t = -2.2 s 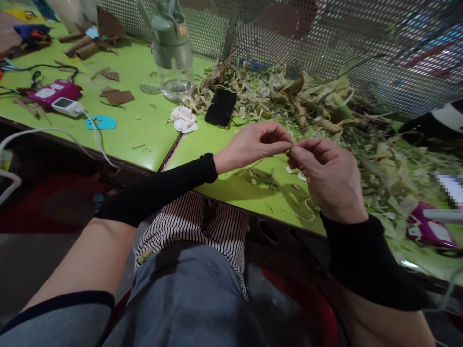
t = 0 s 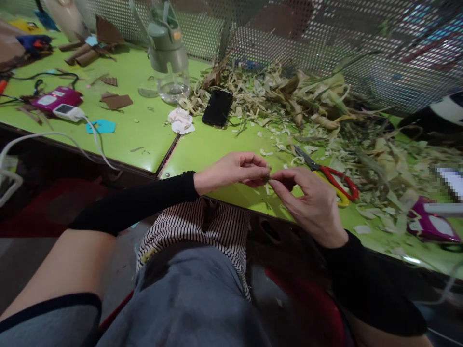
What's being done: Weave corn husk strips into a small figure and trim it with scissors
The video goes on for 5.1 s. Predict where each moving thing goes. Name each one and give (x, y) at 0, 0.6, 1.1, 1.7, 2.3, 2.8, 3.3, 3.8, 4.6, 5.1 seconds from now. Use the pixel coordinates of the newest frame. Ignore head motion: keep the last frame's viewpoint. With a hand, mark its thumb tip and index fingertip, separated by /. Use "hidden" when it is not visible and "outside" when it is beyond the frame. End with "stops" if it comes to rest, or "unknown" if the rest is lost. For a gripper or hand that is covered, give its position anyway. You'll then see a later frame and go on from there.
small woven corn husk figure: (268, 180) (266, 179) (264, 178) (260, 179) (271, 167) (262, 171) (263, 168) (264, 172) (259, 179) (263, 170)
left hand: (275, 172)/(267, 170) (266, 179)/(265, 173) (267, 172)/(262, 168) (259, 181)/(268, 162) (296, 179)/(274, 163) (276, 183)/(262, 169) (275, 160)/(266, 157) (284, 167)/(267, 162) (260, 187)/(261, 179) (270, 177)/(270, 152)
right hand: (271, 179)/(269, 180) (268, 178)/(267, 182) (269, 183)/(263, 183) (258, 180)/(259, 178) (271, 165)/(281, 173) (259, 165)/(269, 172) (265, 160)/(277, 168) (266, 160)/(276, 166) (267, 181)/(271, 192) (267, 170)/(275, 185)

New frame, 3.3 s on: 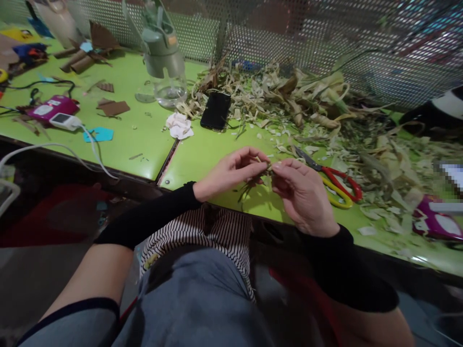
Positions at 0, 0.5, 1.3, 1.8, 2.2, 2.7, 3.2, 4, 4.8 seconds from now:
small woven corn husk figure: (263, 173) (265, 177) (259, 184) (263, 175) (264, 152) (260, 150) (265, 153) (269, 149) (264, 151)
left hand: (275, 166)/(266, 162) (285, 173)/(267, 167) (261, 192)/(262, 185) (272, 183)/(270, 157) (271, 162)/(267, 150) (269, 147)/(260, 149) (267, 151)/(262, 146) (279, 156)/(267, 159) (260, 155)/(260, 151)
right hand: (265, 165)/(277, 173) (266, 166)/(277, 171) (268, 186)/(272, 197) (267, 175)/(277, 190) (273, 154)/(278, 169) (266, 149)/(271, 164) (271, 150)/(274, 168) (271, 148)/(286, 159) (267, 151)/(274, 160)

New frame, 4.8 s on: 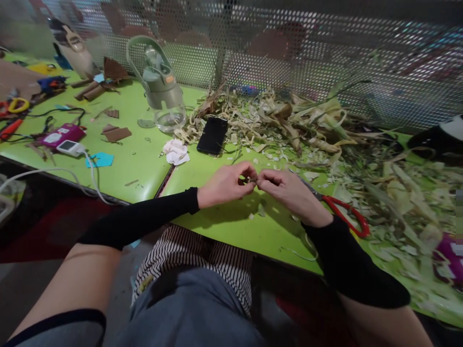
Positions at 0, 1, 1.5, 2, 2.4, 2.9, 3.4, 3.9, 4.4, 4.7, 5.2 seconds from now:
small woven corn husk figure: (255, 180) (255, 174) (240, 150) (240, 140) (261, 155) (250, 166) (254, 165) (258, 166) (255, 185) (252, 171) (260, 166)
left hand: (252, 184)/(252, 180) (251, 178)/(252, 175) (243, 148)/(238, 148) (242, 140)/(236, 140) (268, 150)/(258, 148) (256, 159)/(248, 158) (254, 162)/(251, 160) (250, 156)/(252, 155) (241, 186)/(253, 195) (246, 174)/(237, 155) (261, 171)/(257, 172)
right hand: (258, 181)/(266, 190) (265, 172)/(274, 177) (292, 143)/(297, 145) unknown

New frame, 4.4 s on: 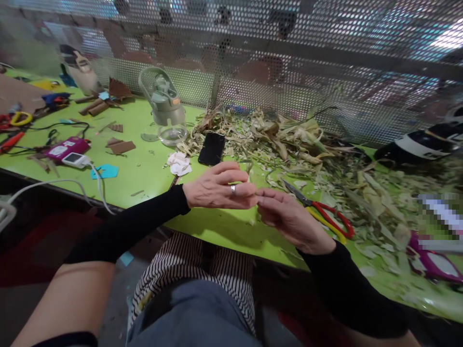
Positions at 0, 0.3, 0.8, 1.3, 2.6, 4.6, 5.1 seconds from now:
small woven corn husk figure: (255, 193) (252, 181) (259, 176) (259, 182) (256, 184) (274, 196) (253, 181)
left hand: (243, 194)/(254, 202) (247, 184)/(238, 167) (259, 180)/(256, 181) (257, 176)/(250, 183) (252, 188)/(247, 195) (265, 194)/(268, 199) (247, 178)/(247, 183)
right hand: (251, 196)/(252, 202) (253, 183)/(262, 191) (252, 180)/(262, 191) (264, 188)/(263, 193) (251, 182)/(268, 202) (265, 185)/(268, 195) (246, 205)/(248, 217)

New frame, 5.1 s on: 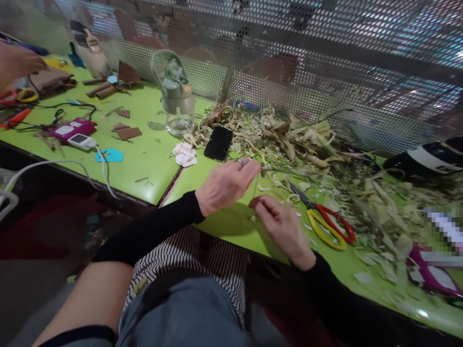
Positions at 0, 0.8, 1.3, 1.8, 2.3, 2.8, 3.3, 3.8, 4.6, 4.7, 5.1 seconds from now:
small woven corn husk figure: (260, 176) (267, 206) (271, 198) (258, 185) (264, 180) (262, 180) (266, 182) (263, 186) (260, 189) (260, 190) (248, 195)
left hand: (255, 173)/(253, 178) (252, 201)/(252, 206) (261, 196)/(260, 203) (248, 180)/(243, 185) (255, 180)/(252, 181) (255, 181)/(249, 185) (253, 188)/(247, 188) (252, 189)/(250, 190) (256, 196)/(255, 200) (254, 197)/(254, 201) (250, 194)/(245, 197)
right hand: (251, 200)/(252, 212) (268, 187)/(269, 199) (265, 183)/(270, 199) (262, 190)/(261, 197) (253, 186)/(253, 188) (259, 182)/(258, 192) (261, 181)/(263, 194) (260, 186)/(262, 200) (253, 190)/(256, 202) (253, 194)/(254, 205) (242, 200)/(249, 210)

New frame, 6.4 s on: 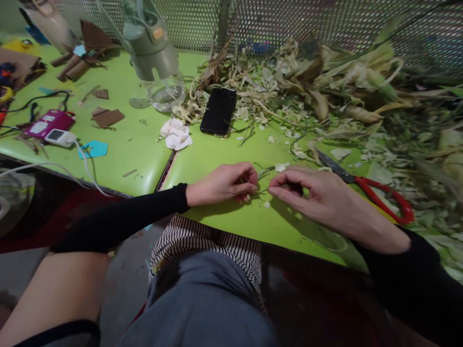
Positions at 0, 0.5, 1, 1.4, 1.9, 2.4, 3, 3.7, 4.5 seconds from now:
small woven corn husk figure: (260, 178) (248, 177) (255, 181) (257, 177) (253, 183) (248, 184) (251, 185) (248, 192) (243, 192)
left hand: (260, 188)/(253, 185) (257, 184)/(252, 183) (256, 186)/(245, 180) (257, 181)/(243, 176) (253, 189)/(247, 178) (245, 190)/(253, 187) (241, 185)/(254, 181) (243, 185)/(246, 188) (245, 215)/(250, 221)
right hand: (268, 188)/(269, 193) (252, 167)/(252, 169) (259, 181)/(254, 182) (261, 183)/(256, 185) (255, 193)/(251, 191) (248, 190)/(247, 193) (251, 187)/(248, 191) (249, 196)/(251, 200) (253, 198)/(253, 202)

